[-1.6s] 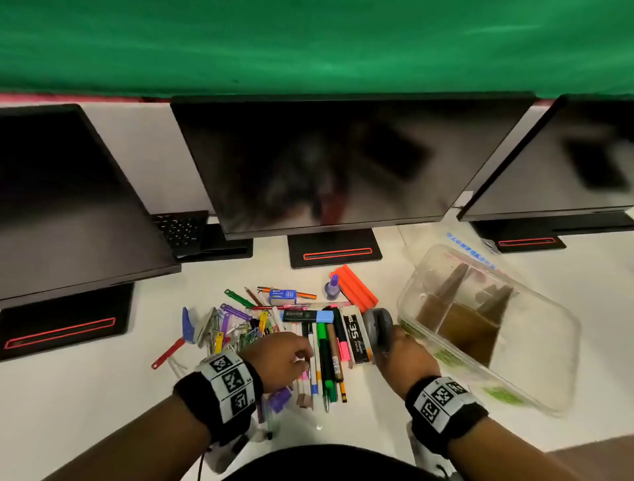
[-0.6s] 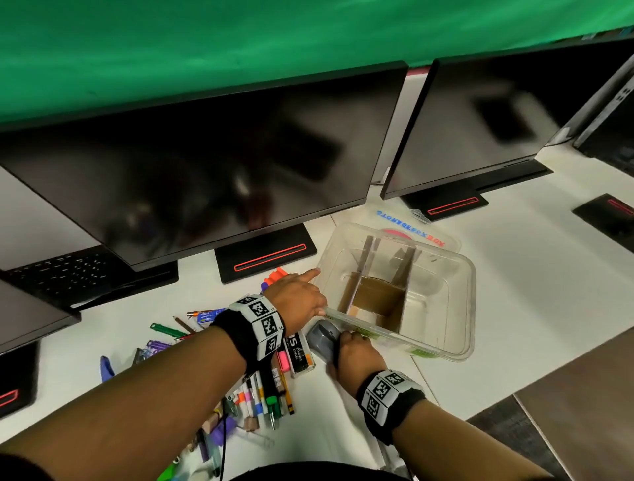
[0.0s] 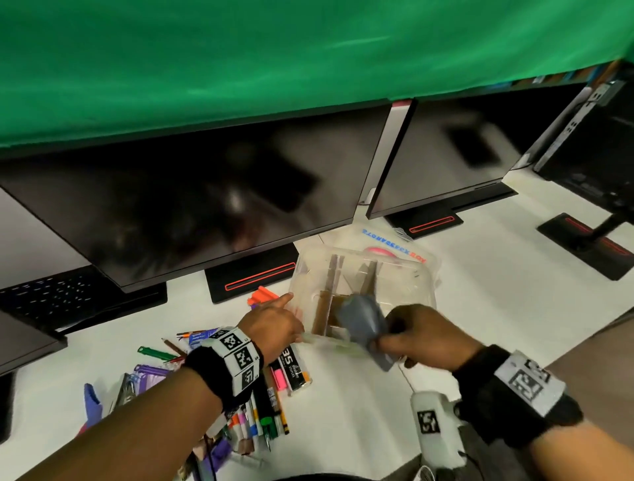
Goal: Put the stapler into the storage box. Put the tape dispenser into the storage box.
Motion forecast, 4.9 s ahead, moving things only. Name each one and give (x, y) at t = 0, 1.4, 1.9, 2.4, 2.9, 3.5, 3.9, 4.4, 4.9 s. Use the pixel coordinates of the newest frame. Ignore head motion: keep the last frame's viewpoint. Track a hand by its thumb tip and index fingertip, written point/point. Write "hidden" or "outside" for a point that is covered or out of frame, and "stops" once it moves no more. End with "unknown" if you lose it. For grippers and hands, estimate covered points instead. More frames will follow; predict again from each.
clear plastic storage box with dividers: (361, 296) (359, 306) (365, 309) (364, 308) (373, 304) (366, 309) (363, 310) (354, 309) (362, 307)
gray stapler: (365, 325) (387, 327) (385, 319) stops
orange-red stapler: (263, 297) (282, 304) (265, 285) (290, 279) (334, 285) (424, 276) (404, 305) stops
left hand: (301, 330)/(306, 331) (287, 289)/(291, 291) (292, 316)/(289, 302) (286, 288)/(287, 268) (328, 305)/(334, 267) (307, 342)/(312, 309) (304, 345)/(299, 336) (285, 361)/(273, 356) (307, 387)/(294, 332)
right hand: (371, 345)/(383, 345) (373, 300)/(380, 304) (370, 368)/(364, 344) (377, 361)/(365, 355) (364, 310)/(366, 304) (430, 263)/(432, 266) (398, 314)/(407, 305) (390, 288)/(401, 274) (355, 365)/(348, 350)

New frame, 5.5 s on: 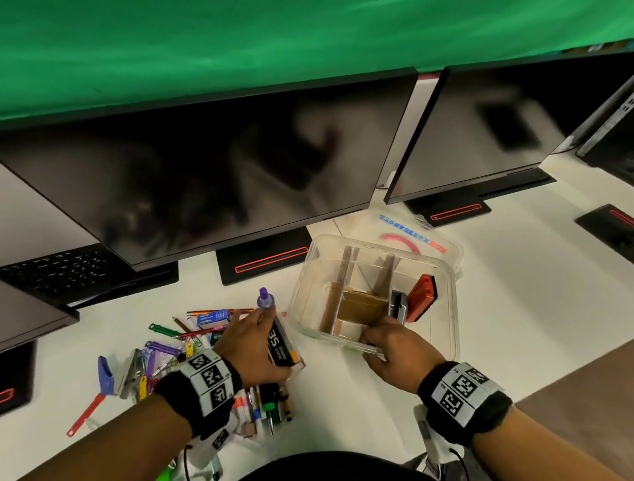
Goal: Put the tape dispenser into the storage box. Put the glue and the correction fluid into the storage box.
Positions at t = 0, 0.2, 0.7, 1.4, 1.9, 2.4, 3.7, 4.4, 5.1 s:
clear plastic storage box with dividers: (374, 300) (376, 300) (377, 287) (376, 303) (373, 302) (373, 301) (373, 299) (371, 295) (362, 297)
black and white No. 35 staple box: (281, 345) (261, 335) (325, 337) (422, 329) (417, 326) (414, 322) (419, 314) stops
left hand: (299, 367)/(276, 301) (281, 358)/(252, 288) (329, 371)/(334, 276) (306, 325)/(317, 321) (306, 326)/(316, 319) (304, 320)/(315, 320) (213, 325)/(219, 315) (137, 359)/(150, 337) (134, 380)/(117, 363)
right hand: (365, 352)/(358, 348) (360, 356)/(357, 350) (333, 297)/(339, 307) (428, 307)/(441, 294) (433, 323)/(429, 311) (422, 322)/(423, 302) (370, 349)/(363, 344) (321, 332)/(319, 319) (308, 331)/(307, 317)

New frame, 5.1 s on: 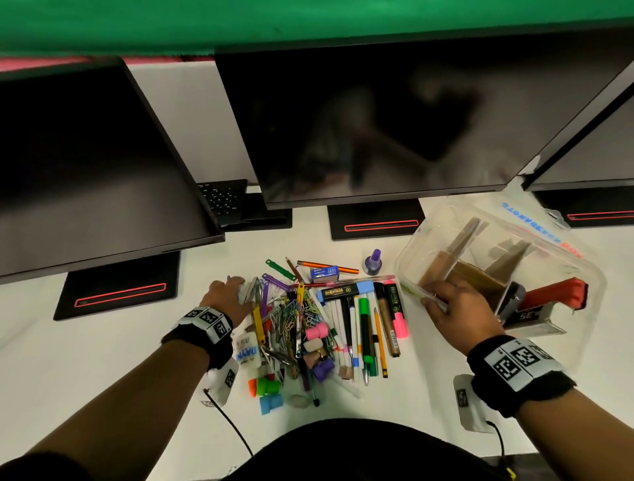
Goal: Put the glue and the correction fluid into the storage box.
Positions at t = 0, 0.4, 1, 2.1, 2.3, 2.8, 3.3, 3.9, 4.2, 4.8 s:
small blue stapler: hidden (238, 282) (364, 239) (516, 271) hidden hidden hidden hidden hidden hidden
small metal stapler: (248, 292) (250, 297) (371, 256) (512, 303) (512, 301) (511, 296) (511, 290) stops
small purple bottle: (373, 263) (373, 263) (373, 263) (373, 263) (373, 263) (373, 263) (375, 265) (446, 255) (498, 283) (510, 311)
left hand: (255, 302)/(241, 284) (254, 304)/(239, 294) (356, 267)/(356, 251) (419, 293)/(418, 291) (418, 293)/(418, 290) (363, 247)/(372, 243) (372, 262)/(382, 254) (454, 242)/(468, 221) (445, 269)/(455, 253) (417, 291)/(416, 293)
right hand: (427, 300)/(424, 287) (428, 300)/(425, 299) (521, 283)/(515, 285) (507, 285)/(521, 291) (507, 295)/(509, 302) (464, 283)/(462, 275) (438, 309)/(428, 297) (441, 274)/(448, 249) (492, 280)/(496, 278) (521, 331)/(516, 322)

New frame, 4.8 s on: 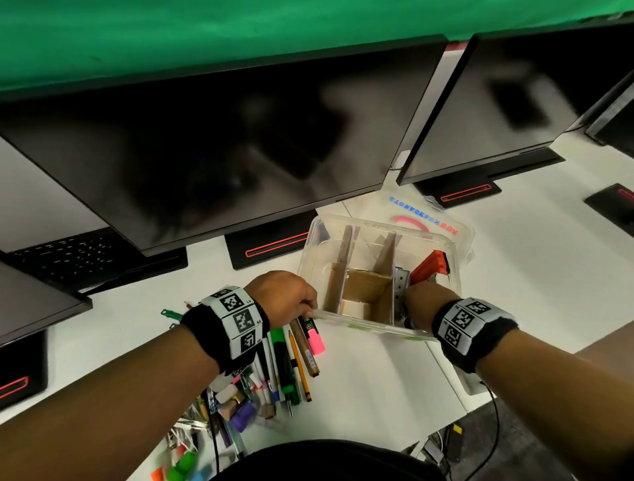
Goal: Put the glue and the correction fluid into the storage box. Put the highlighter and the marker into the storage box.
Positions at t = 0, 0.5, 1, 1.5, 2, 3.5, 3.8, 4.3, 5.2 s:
small purple bottle: (400, 305) (412, 319) stops
white glue bottle with orange cap: (152, 458) (152, 458) (152, 458) (148, 470) (163, 450) (409, 311) hidden hidden hidden
small blue staple box: hidden hidden (226, 308) (226, 308) (226, 308) (226, 308) (226, 308) (238, 303) (352, 294)
left hand: (314, 309)/(316, 310) (270, 301)/(284, 298) (202, 356)/(217, 351) outside/(156, 459) (133, 469)/(163, 438) (301, 323)/(325, 296) (299, 321)/(322, 297) (233, 314)/(239, 293) (351, 301)/(356, 263)
right hand: (415, 317)/(411, 309) (402, 297)/(409, 303) (286, 370)/(281, 368) (288, 383)/(258, 385) (268, 390)/(257, 386) (418, 295)/(415, 292) (399, 307)/(396, 314) (399, 306)/(399, 315) (362, 303)/(361, 291)

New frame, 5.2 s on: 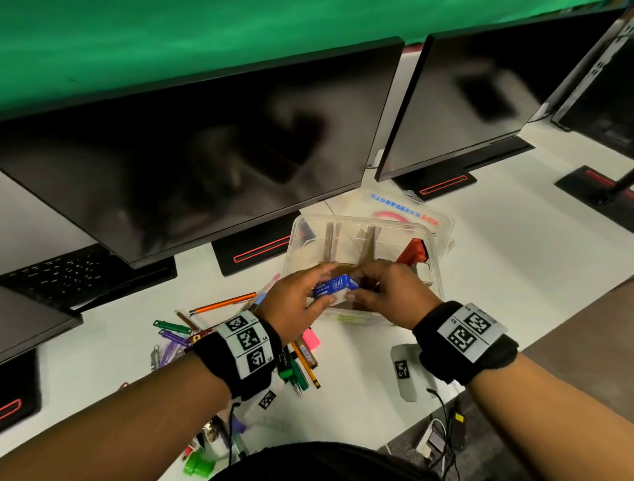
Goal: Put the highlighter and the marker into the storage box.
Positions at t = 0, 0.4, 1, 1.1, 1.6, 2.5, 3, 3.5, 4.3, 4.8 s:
small blue staple box: (335, 286) (398, 231) (385, 245) stops
light blue eraser: hidden hidden hidden hidden hidden outside hidden hidden (287, 293) hidden
green eraser: (199, 464) (199, 464) (199, 464) (199, 464) (199, 464) (199, 464) (199, 464) (208, 456) (311, 288) (333, 294)
purple eraser: (241, 418) (241, 418) (241, 418) (241, 418) (241, 418) (240, 419) (245, 412) (235, 406) (355, 276) hidden
left hand: (335, 292)/(337, 256) (306, 305)/(317, 299) (298, 306)/(316, 300) (288, 309)/(311, 299) (182, 418)/(196, 405) outside (173, 463)/(180, 454) (197, 464)/(208, 438) (305, 297)/(302, 291) (277, 295)/(281, 276)
right hand: (346, 294)/(344, 283) (406, 233)/(408, 227) (392, 227)/(393, 222) (379, 221)/(378, 216) (271, 364)/(263, 364) (239, 418)/(221, 418) (245, 411)/(222, 403) (229, 413)/(223, 395) (340, 286)/(337, 271) (324, 286)/(318, 282)

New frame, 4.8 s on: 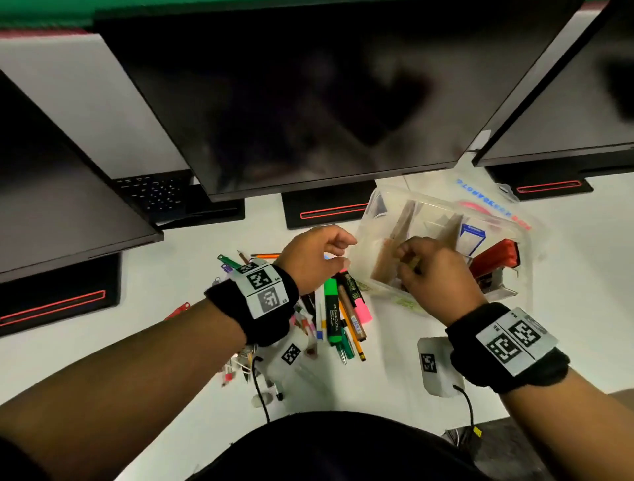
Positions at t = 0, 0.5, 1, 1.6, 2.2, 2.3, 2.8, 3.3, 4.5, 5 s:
green eraser: (401, 275) (418, 286) stops
pink eraser: hidden (281, 322) hidden hidden hidden hidden (400, 280) stops
white oval eraser: (262, 399) (263, 392) hidden hidden (395, 270) (407, 278) hidden hidden hidden hidden
bunch of pens with green highlighter: (333, 310) (333, 310) (333, 310) (333, 310) (333, 310) (333, 310) (333, 310) (333, 310) (304, 302) (295, 302)
bunch of markers with pink highlighter: (354, 301) (354, 301) (354, 301) (354, 301) (351, 296) (350, 296) (348, 291) (342, 290) (339, 293) (317, 297)
left hand: (348, 261)/(356, 243) (262, 397)/(275, 382) (265, 393)/(276, 384) (274, 345)/(297, 327) (400, 273)/(408, 259) (408, 277)/(421, 254) (281, 308)/(291, 305) (320, 314)/(307, 306) (310, 319)/(295, 302) (301, 315)/(290, 307)
right hand: (400, 265)/(394, 259) (279, 322)/(270, 318) (303, 343)/(299, 338) (316, 330)/(317, 315) (438, 278)/(441, 262) (448, 280)/(445, 268) (349, 321)/(342, 304) (343, 317)/(341, 294) (337, 320)/(342, 315) (324, 315)/(327, 306)

